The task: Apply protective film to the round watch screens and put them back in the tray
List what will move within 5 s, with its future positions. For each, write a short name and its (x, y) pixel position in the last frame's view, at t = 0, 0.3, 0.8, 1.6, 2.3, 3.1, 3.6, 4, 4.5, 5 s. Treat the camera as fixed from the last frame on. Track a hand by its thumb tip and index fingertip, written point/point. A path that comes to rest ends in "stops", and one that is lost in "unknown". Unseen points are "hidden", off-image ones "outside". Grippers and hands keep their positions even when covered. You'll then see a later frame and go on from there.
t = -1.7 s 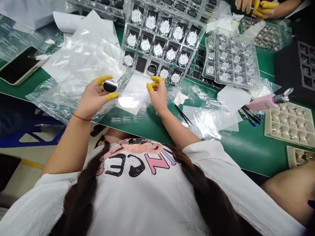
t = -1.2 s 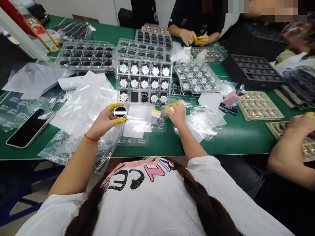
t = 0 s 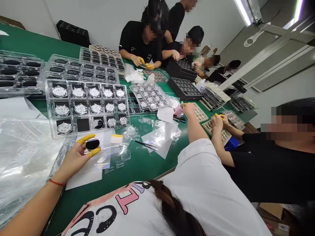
round watch with black screen: (92, 144) (93, 144) (94, 145) (95, 145) (99, 151) (96, 149) (96, 151) (96, 149) (86, 147) (89, 148)
small white wiping cloth: hidden hidden hidden hidden (100, 143) (96, 147) (94, 150) (100, 152) (119, 130) (119, 130)
left hand: (103, 147)/(94, 136) (103, 147)/(95, 137) (104, 148)/(97, 137) (105, 150)/(98, 138) (104, 158)/(99, 143) (102, 158)/(98, 143) (103, 160)/(101, 144) (102, 157)/(98, 142) (95, 153)/(86, 141) (97, 155)/(89, 142)

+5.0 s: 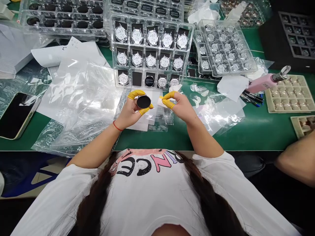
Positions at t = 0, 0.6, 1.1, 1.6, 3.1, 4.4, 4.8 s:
round watch with black screen: (144, 102) (148, 105) (148, 106) (148, 106) (147, 104) (145, 101) (137, 79)
white and yellow scraper card: (162, 102) hidden hidden hidden (155, 99) hidden hidden
clear protective film with printed text: hidden (149, 106) (148, 106) (148, 106) (147, 104) (145, 101) (142, 96)
left hand: (151, 110)/(144, 96) (153, 114)/(150, 98) (152, 115)/(150, 99) (152, 115)/(150, 98) (152, 112)/(149, 98) (152, 110)/(148, 94) (149, 106)/(148, 97)
right hand: (163, 102)/(163, 102) (153, 100)/(155, 103) (151, 101)/(153, 103) (152, 101)/(153, 101) (158, 100)/(157, 101) (148, 93)/(147, 83) (138, 74)/(135, 73)

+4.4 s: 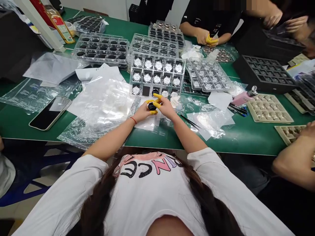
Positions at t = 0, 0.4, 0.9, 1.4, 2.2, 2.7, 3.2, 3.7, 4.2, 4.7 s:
round watch with black screen: (152, 106) (146, 91) stops
round watch with black screen: (136, 90) (136, 90) (143, 98) (150, 107) (153, 107) (153, 105) (151, 103) (152, 104) (152, 106) (150, 101)
small white wiping cloth: (175, 102) (175, 102) (175, 102) (175, 102) (175, 102) (168, 104) (150, 108) (160, 104) (170, 100) (179, 96)
clear protective film with printed text: (152, 106) (150, 102) (148, 97) (146, 91) stops
left hand: (157, 113)/(154, 102) (155, 111)/(154, 105) (154, 111)/(153, 105) (158, 111)/(155, 103) (158, 115)/(156, 103) (158, 112)/(154, 102) (156, 111)/(152, 100) (157, 112)/(153, 102) (158, 112)/(154, 102) (155, 107)/(149, 97)
right hand: (155, 101)/(153, 94) (147, 88)/(144, 88) (141, 92)/(139, 88) (154, 109)/(150, 109) (185, 101)/(188, 102) (165, 103)/(164, 102) (151, 107)/(148, 107) (152, 107)/(149, 107) (154, 103)/(151, 103) (177, 97)/(177, 94)

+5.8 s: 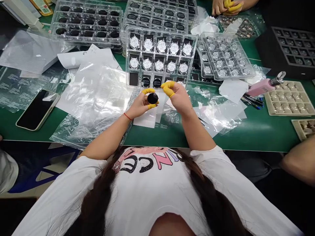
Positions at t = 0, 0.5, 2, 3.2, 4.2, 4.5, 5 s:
white and yellow scraper card: hidden hidden hidden (172, 102) (157, 93) (158, 101) (160, 106)
clear protective film with printed text: (158, 89) (154, 100) stops
right hand: (162, 89)/(163, 90) (155, 95)/(158, 96) (158, 98)/(158, 97) (173, 106)/(175, 101) (158, 96)/(158, 96) (162, 100)/(157, 100) (166, 105)/(158, 105)

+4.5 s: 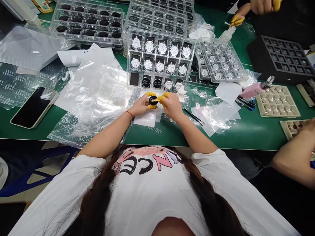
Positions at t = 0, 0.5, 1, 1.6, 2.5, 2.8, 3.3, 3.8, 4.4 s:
round watch with black screen: (153, 100) (153, 101) (153, 101) (153, 101) (153, 99) (154, 100) (137, 79) (134, 80) (134, 80)
round watch with black screen: (148, 65) (148, 65) (148, 65) (148, 65) (148, 65) (148, 65) (148, 65) (148, 65) (155, 102)
white and yellow scraper card: (158, 100) (160, 105) (160, 107) (175, 99) (178, 100) stops
left hand: (157, 109)/(155, 97) (157, 110)/(155, 97) (156, 110)/(156, 97) (156, 110)/(155, 97) (156, 107)/(154, 95) (156, 108)/(155, 95) (154, 103)/(154, 97) (156, 102)/(156, 96) (160, 109)/(158, 93)
right hand: (162, 100)/(157, 99) (166, 105)/(158, 105) (166, 106)/(157, 106) (177, 103)/(178, 99) (168, 86)/(163, 92) (161, 90)/(159, 94) (139, 76)/(138, 73) (147, 65)/(149, 62) (158, 102)/(157, 98)

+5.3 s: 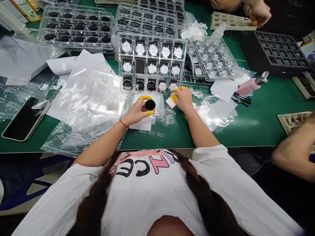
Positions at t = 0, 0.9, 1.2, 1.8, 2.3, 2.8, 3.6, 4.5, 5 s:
round watch with black screen: (150, 105) (146, 102) (147, 104) (145, 100) (139, 93) (140, 95) (143, 96) (147, 102) (148, 102)
small white wiping cloth: (176, 93) hidden hidden (169, 93) hidden hidden hidden hidden hidden
clear protective film with printed text: hidden hidden hidden hidden (160, 99) (160, 99) (161, 99) (149, 101) (148, 102)
left hand: (155, 113)/(151, 101) (151, 111)/(148, 99) (154, 111)/(148, 98) (153, 107)/(145, 94) (146, 101)/(138, 87) (147, 103)/(139, 88) (149, 105)/(142, 90) (152, 110)/(149, 96) (152, 111)/(150, 96)
right hand: (176, 95)/(174, 95) (145, 105)/(143, 105) (149, 100)/(150, 102) (162, 92)/(163, 90) (164, 103)/(163, 93) (162, 99)/(163, 92) (165, 99)/(166, 97) (153, 96)/(156, 98) (148, 96)/(151, 98)

